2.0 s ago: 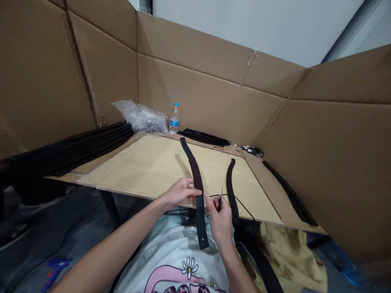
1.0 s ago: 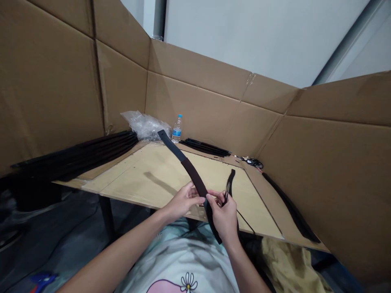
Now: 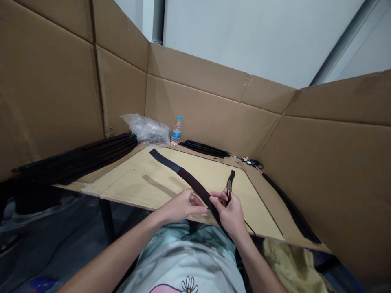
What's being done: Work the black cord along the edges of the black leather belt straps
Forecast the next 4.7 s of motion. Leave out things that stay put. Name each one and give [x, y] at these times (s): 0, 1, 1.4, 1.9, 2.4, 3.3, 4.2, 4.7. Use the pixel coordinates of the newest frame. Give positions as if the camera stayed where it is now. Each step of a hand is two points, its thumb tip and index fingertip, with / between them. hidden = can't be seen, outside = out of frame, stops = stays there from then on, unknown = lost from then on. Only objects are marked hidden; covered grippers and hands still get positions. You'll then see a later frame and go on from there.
black strap with cord-wrapped middle: [199, 189] [184, 203] [185, 205] [184, 201] [185, 201] [185, 204] stops
small black thread snips: [229, 195] [222, 196] [230, 198] [215, 216] stops
thin black cord: [247, 224] [210, 206] [216, 208] [222, 207] [237, 210] stops
left hand: [208, 212]/[207, 203] [205, 220]/[205, 210] [204, 219]/[204, 211] [200, 213]/[200, 206] [203, 213]/[201, 205] [205, 214]/[202, 207] stops
right hand: [209, 194]/[223, 202] [204, 206]/[219, 206] [221, 196]/[225, 208] [213, 219]/[211, 213] [216, 216]/[212, 207] stops

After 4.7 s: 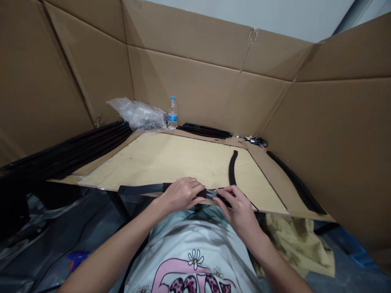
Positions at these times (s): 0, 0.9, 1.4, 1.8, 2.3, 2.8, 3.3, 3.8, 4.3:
left hand: [208, 199]/[203, 192] [208, 201]/[203, 193] [207, 201]/[203, 192] [207, 204]/[209, 183] [207, 203]/[208, 186] [209, 205]/[211, 188] stops
right hand: [219, 197]/[214, 191] [214, 199]/[211, 195] [214, 199]/[211, 194] [213, 201]/[210, 196] [214, 200]/[210, 194] [214, 202]/[210, 196] [213, 202]/[209, 196] [216, 202]/[212, 196] [213, 203]/[210, 197]

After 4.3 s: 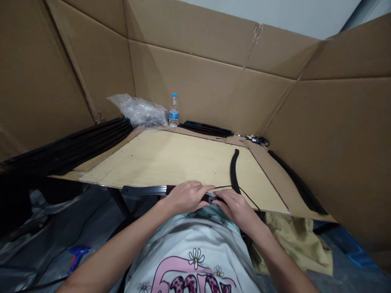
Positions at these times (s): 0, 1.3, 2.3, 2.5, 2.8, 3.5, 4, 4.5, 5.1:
small black thread snips: [216, 198] [218, 198] [221, 199] [221, 199] [221, 200] [220, 200] [221, 201] stops
left hand: [210, 202]/[212, 187] [201, 203]/[194, 190] [202, 205]/[195, 193] stops

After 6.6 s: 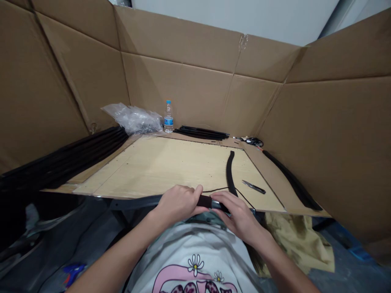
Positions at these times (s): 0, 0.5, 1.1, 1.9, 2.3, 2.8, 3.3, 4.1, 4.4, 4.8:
black strap with cord-wrapped middle: [189, 199] [192, 204] [193, 206] [193, 206] [199, 202] [206, 188] [208, 189] [208, 202] [212, 207] [213, 211]
left hand: [206, 211]/[195, 196] [210, 220]/[200, 205] [209, 223]/[201, 206] [204, 219]/[200, 203] [203, 213]/[202, 195] [187, 190]/[186, 184] [190, 190]/[187, 187] [202, 200]/[198, 201] [205, 205]/[204, 206] [207, 209]/[207, 212]
right hand: [216, 209]/[209, 200] [209, 213]/[212, 216] [210, 217]/[209, 217] [214, 209]/[210, 206] [221, 210]/[214, 201] [233, 198]/[227, 188] [232, 201]/[227, 194] [225, 212]/[226, 203] [220, 213]/[217, 212] [217, 217]/[218, 215]

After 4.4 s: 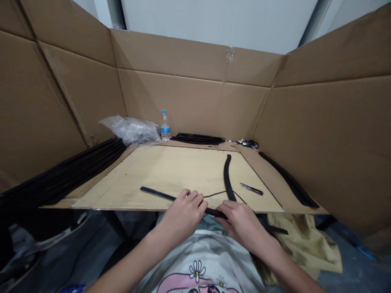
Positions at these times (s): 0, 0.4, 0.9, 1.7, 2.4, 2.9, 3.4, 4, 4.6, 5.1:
black strap with cord-wrapped middle: [210, 212] [211, 215] [222, 191] [204, 189] [211, 138] [204, 133] [201, 136] hidden hidden hidden
thin black cord: [233, 192] [233, 192] [233, 192] [233, 192] [233, 192] [233, 192] [233, 192] [233, 192] [233, 192] [219, 193]
left hand: [203, 210]/[202, 211] [205, 215]/[205, 217] [203, 199]/[199, 187] [209, 193]/[206, 197] [183, 186]/[186, 185] [185, 191]/[186, 192] unknown
right hand: [218, 217]/[216, 217] [216, 222]/[216, 220] [220, 202]/[224, 212] [211, 203]/[208, 192] [205, 141]/[205, 138] [202, 137]/[202, 134] [209, 137]/[210, 135] [232, 156]/[231, 154] [258, 186]/[251, 178] [235, 187]/[223, 179]

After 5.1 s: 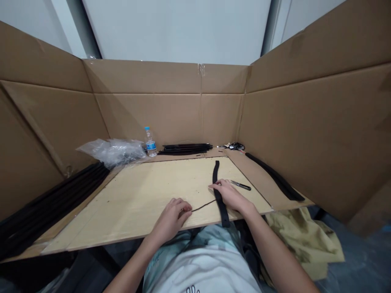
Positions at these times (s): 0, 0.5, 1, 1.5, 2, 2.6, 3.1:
plain curved black strap: [218, 195] [218, 195] [217, 200] [213, 194] [213, 169] [226, 194] [228, 186]
thin black cord: [206, 204] [204, 205] [200, 204] [180, 204] [150, 204] [149, 205] hidden
left hand: [190, 212]/[191, 214] [187, 206]/[187, 212] [183, 197]/[180, 204] [150, 185]/[152, 188] [85, 179]/[85, 176] [104, 179]/[96, 178] unknown
right hand: [224, 194]/[211, 188] [221, 193]/[211, 195] [216, 196]/[210, 200] [215, 187]/[204, 185] [219, 182]/[211, 167] [218, 191]/[215, 191] [221, 188]/[218, 182]

